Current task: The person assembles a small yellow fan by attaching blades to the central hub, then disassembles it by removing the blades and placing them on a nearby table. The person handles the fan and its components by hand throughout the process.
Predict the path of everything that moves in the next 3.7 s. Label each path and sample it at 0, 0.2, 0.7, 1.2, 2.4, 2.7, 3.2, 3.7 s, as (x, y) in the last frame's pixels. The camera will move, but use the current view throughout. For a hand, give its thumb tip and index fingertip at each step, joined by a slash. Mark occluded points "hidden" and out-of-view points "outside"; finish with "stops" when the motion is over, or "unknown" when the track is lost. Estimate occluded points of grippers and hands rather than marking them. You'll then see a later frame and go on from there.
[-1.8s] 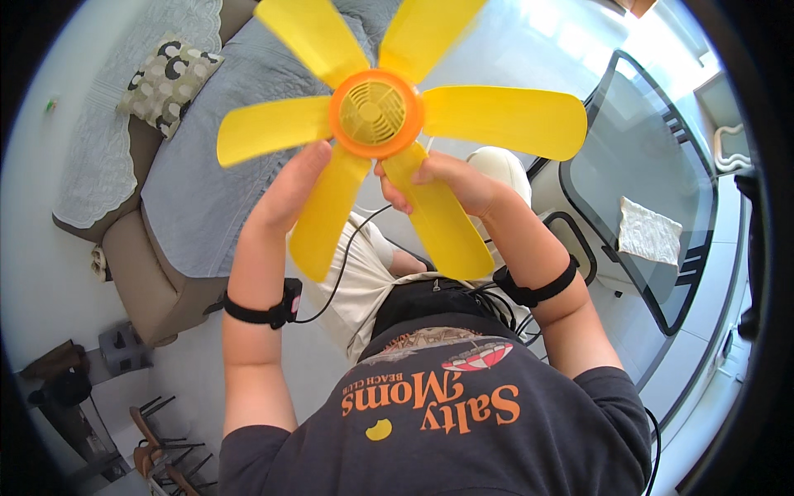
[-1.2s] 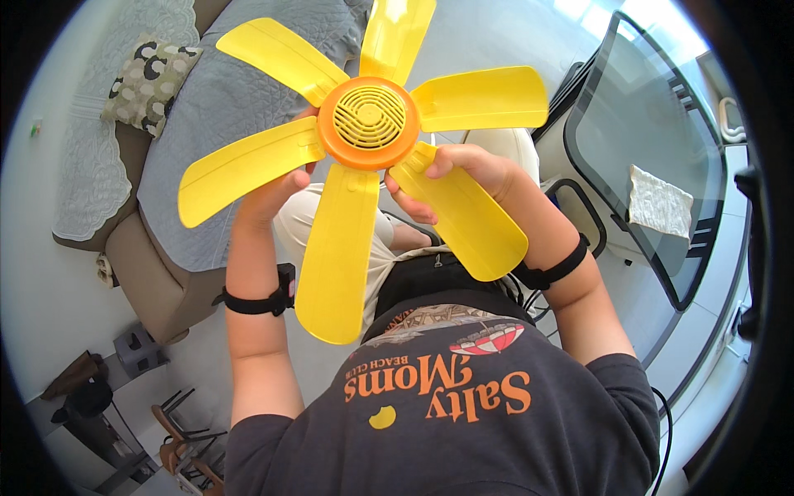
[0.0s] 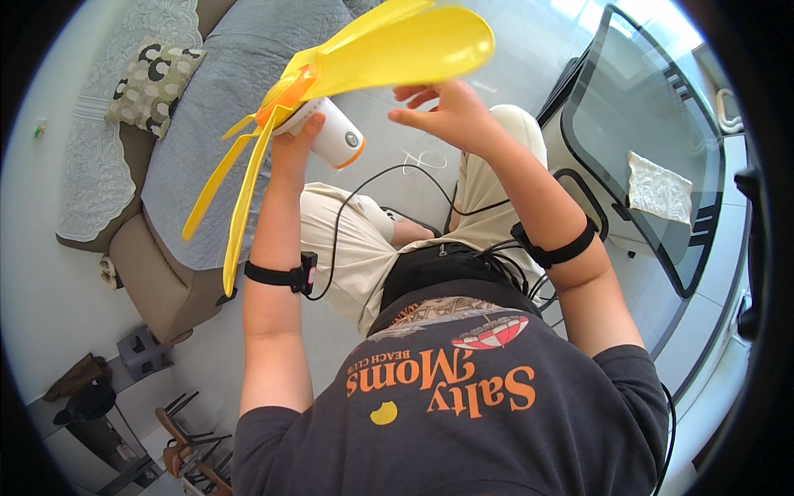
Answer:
orange and white fan motor hub: (304, 109) (321, 102) (366, 95) (364, 83) (379, 71) (363, 94) (354, 107) (356, 112)
yellow fan blade: (378, 20) (435, 40) (465, 62) (466, 33) (503, 46) (489, 44) (502, 46) (492, 45)
yellow fan blade: (407, 53) (447, 136) (492, 140) (497, 124) (495, 167) (490, 177) (485, 205) (486, 197)
yellow fan blade: (247, 205) (267, 219) (320, 209) (328, 212) (348, 203) (353, 227) (340, 244) (352, 244)
yellow fan blade: (213, 186) (232, 161) (250, 135) (253, 144) (264, 122) (262, 159) (251, 173) (265, 176)
yellow fan blade: (239, 125) (268, 89) (293, 72) (285, 69) (293, 24) (267, 54) (260, 61) (267, 73)
yellow fan blade: (304, 58) (347, 42) (381, 44) (368, 32) outside (370, 6) (363, 13) (357, 19)
left hand: (323, 112)/(301, 92) (358, 122)/(337, 89) (329, 113)/(336, 98) (330, 68)/(357, 66) (325, 109)/(347, 83) (353, 114)/(359, 87) (315, 115)/(344, 84) (316, 132)/(347, 104)
right hand: (390, 121)/(396, 99) (363, 150)/(365, 100) (367, 122)/(373, 81) (371, 102)/(375, 67) (459, 32)/(417, 25) (444, 36)/(401, 35) (413, 52)/(407, 65) (417, 59)/(408, 63)

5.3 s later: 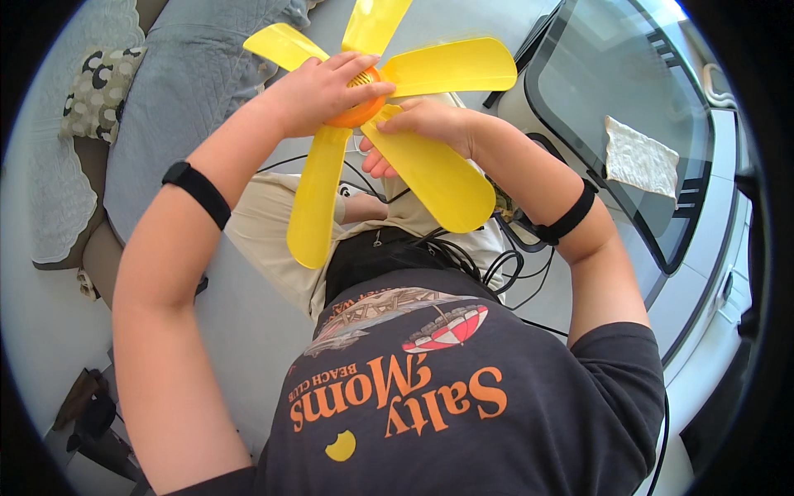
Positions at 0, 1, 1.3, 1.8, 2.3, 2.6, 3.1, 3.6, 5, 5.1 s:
orange and white fan motor hub: (356, 97) (292, 76) (289, 69) (292, 71) (352, 66) (351, 77) (381, 60) (410, 41) (406, 60) (407, 58)
yellow fan blade: (434, 174) (557, 107) (581, 99) stops
yellow fan blade: (316, 198) (294, 179) (296, 180) (314, 181) (405, 175) (420, 169) (435, 162) (455, 142) (474, 221) (496, 183)
yellow fan blade: hidden (229, 173) (246, 180) (242, 188) (284, 208) (312, 181) (317, 181) (342, 141) stops
yellow fan blade: (285, 47) hidden hidden hidden (233, 89) (212, 116) (232, 94) (277, 61) hidden hidden
yellow fan blade: (376, 22) (249, 1) outside (221, 11) outside (259, 7) outside outside (341, 31) (346, 24)
yellow fan blade: (449, 67) outside outside outside outside (376, 4) (400, 2) (430, 6) (388, 6) outside
left hand: (332, 108)/(386, 84) (267, 98)/(282, 33) (249, 102)/(264, 26) (272, 96)/(268, 31) (339, 93)/(367, 32) (351, 92)/(356, 18) (405, 73)/(392, 17) (429, 47)/outside (426, 32)/(418, 10) (412, 31)/(403, 8)
right hand: (380, 124)/(370, 146) (554, 72)/(548, 72) (592, 65)/(597, 70) (631, 115)/(637, 109) (355, 111)/(345, 122) (370, 118)/(362, 127) (388, 114)/(382, 117) (414, 84)/(410, 102) (449, 160)/(456, 169) (485, 136)/(479, 140)

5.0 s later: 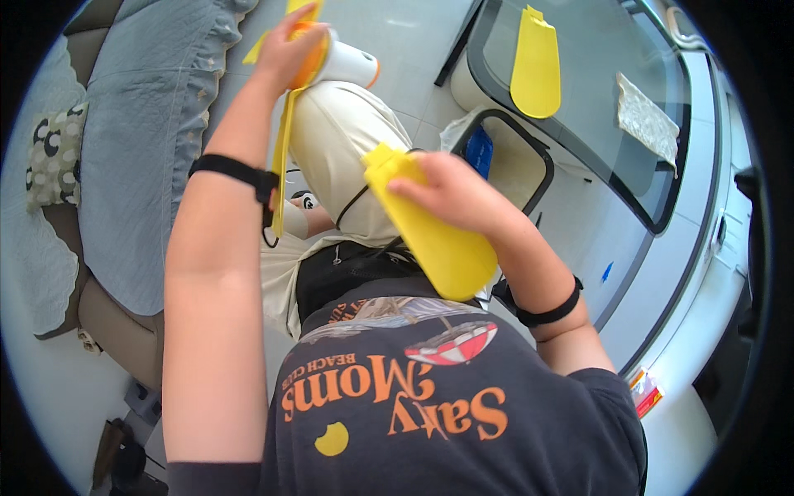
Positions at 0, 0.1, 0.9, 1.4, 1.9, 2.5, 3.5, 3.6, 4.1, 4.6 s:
orange and white fan motor hub: (333, 62) (334, 59) (283, 5) (325, 59) (355, 51) (367, 47) (369, 60) (324, 61) (275, 41) (237, 1)
yellow fan blade: (432, 226) (449, 181) (538, 63) (538, 63) (538, 63) (538, 63) (538, 63) (538, 63) hidden hidden
yellow fan blade: (282, 167) (286, 166) (308, 130) (403, 161) (399, 159) (405, 162) (398, 175) (402, 238) (535, 63) (539, 65)
yellow fan blade: hidden hidden hidden (287, 169) hidden hidden hidden (288, 163) (285, 143) (287, 120)
yellow fan blade: (257, 50) (262, 40) (171, 39) (211, 112) (241, 86) (248, 81) (253, 77) hidden hidden hidden
yellow fan blade: (301, 9) outside outside outside (274, 6) (292, 9) (299, 8) (237, 42) (181, 53) (121, 74)
left hand: (347, 28)/(337, 4) (332, 29)/(321, 6) outside (321, 31)/outside (369, 41)/(361, 37) (381, 37)/(375, 31) (371, 30)/(363, 33) (330, 28)/(330, 35) (248, 22)/(259, 24) outside
right hand: (393, 167)/(404, 171) (426, 134)/(424, 136) (299, 99)/(307, 76) (358, 117)/(349, 125) (353, 114)/(377, 120) (366, 113)/(384, 119) (357, 124)/(384, 132) (373, 163)/(393, 168) (541, 33)/(557, 32) (239, 95)/(246, 87)

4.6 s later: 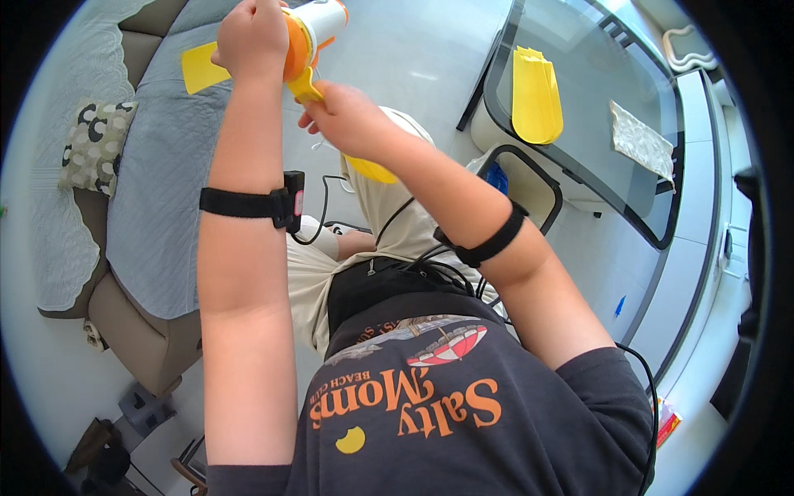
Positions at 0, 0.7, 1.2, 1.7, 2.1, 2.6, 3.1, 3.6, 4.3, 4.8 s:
orange and white fan motor hub: (308, 32) (374, 79) (373, 79) (295, 90) (260, 67) (306, 54) (357, 101) (374, 96) (312, 110) (303, 116)
yellow fan blade: (341, 134) (426, 153) (422, 154) (506, 159) (537, 96) stops
yellow fan blade: hidden (341, 164) (338, 166) (306, 165) (304, 146) (376, 135) (422, 159) (429, 171) (488, 197) (549, 107)
yellow fan blade: (203, 67) (269, 112) (279, 112) (257, 131) (240, 147) (289, 147) (345, 188) (341, 182) (302, 183) (305, 180)
left hand: outside/(274, 11) (387, 57)/(378, 55) (385, 56)/(375, 56) (278, 57)/(278, 62) (226, 39)/(240, 43) (271, 13)/(269, 28) (372, 69)/(357, 75) (387, 70)/(369, 65) (311, 68)/(302, 79) (275, 73)/(273, 94)
right hand: (304, 107)/(307, 104) (388, 115)/(402, 124) (381, 114)/(405, 121) (492, 119)/(491, 123) (536, 47)/(553, 43) (337, 110)/(340, 111) (403, 141)/(402, 132) (389, 121)/(411, 127) (465, 146)/(478, 156) (542, 52)/(563, 53)

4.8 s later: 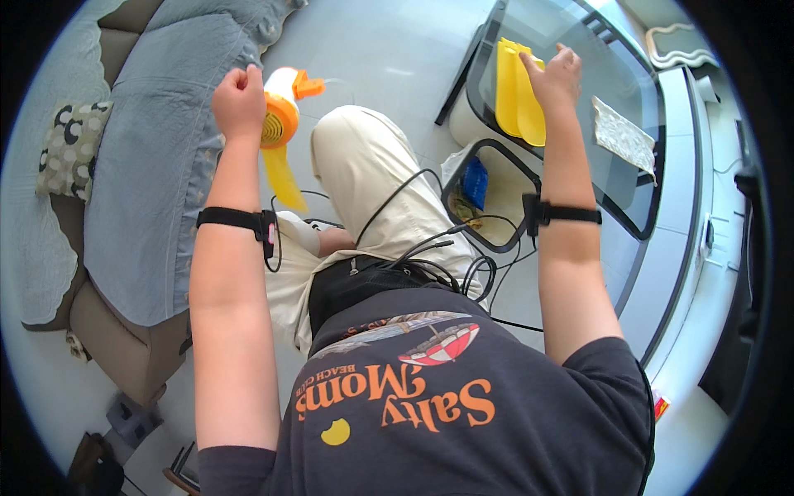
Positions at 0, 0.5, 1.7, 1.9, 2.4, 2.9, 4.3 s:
orange and white fan motor hub: (280, 112) (227, 61) (343, 90) (350, 89) (371, 89) (384, 67) hidden
yellow fan blade: (283, 177) (274, 127) (408, 159) (411, 161) (436, 160) (430, 170) (558, 108)
left hand: (253, 67)/(249, 89) (162, 26)/(172, 45) (356, 61)/(343, 63) (365, 57)/(350, 60) (394, 53)/(373, 61) (395, 78)/(378, 64) (198, 178)/(202, 178)
right hand: (526, 47)/(547, 48) (241, 110)/(253, 98) (361, 120)/(383, 122) (368, 113)/(388, 117) (392, 111)/(414, 117) (386, 115)/(397, 123) (554, 75)/(568, 86)

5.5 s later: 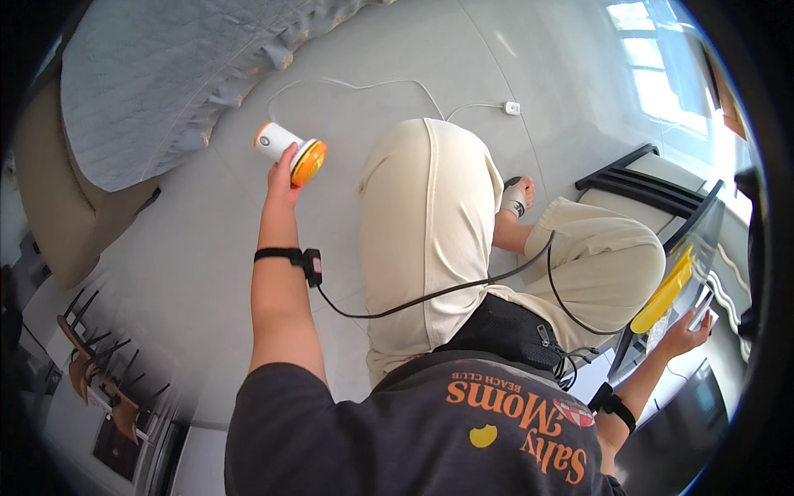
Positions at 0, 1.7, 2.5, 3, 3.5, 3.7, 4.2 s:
orange and white fan motor hub: (290, 153) (670, 279) hidden hidden hidden hidden outside
yellow fan blade: hidden (666, 277) (699, 279) (692, 243) (624, 111) (583, 97) (614, 160)
yellow fan blade: hidden (666, 279) (699, 279) (693, 245) (625, 112) (583, 97) (614, 160)
yellow fan blade: hidden (665, 281) (699, 280) (693, 247) (626, 112) (583, 99) (613, 160)
yellow fan blade: hidden (664, 283) (699, 281) (694, 249) (627, 112) (583, 99) (613, 160)
yellow fan blade: (659, 267) (659, 267) (700, 282) (694, 251) (628, 113) (587, 102) (617, 159)
yellow fan blade: (664, 291) (664, 291) (700, 291) (698, 264) (633, 118) (587, 105) (616, 159)
left hand: (292, 145)/(292, 147) (698, 283)/(676, 253) unknown
right hand: (696, 306)/(707, 308) (675, 279)/(686, 286) (721, 285)/(713, 249) (696, 292)/(689, 241) (664, 114)/(636, 90) (630, 88)/(589, 76) (641, 138)/(615, 129)

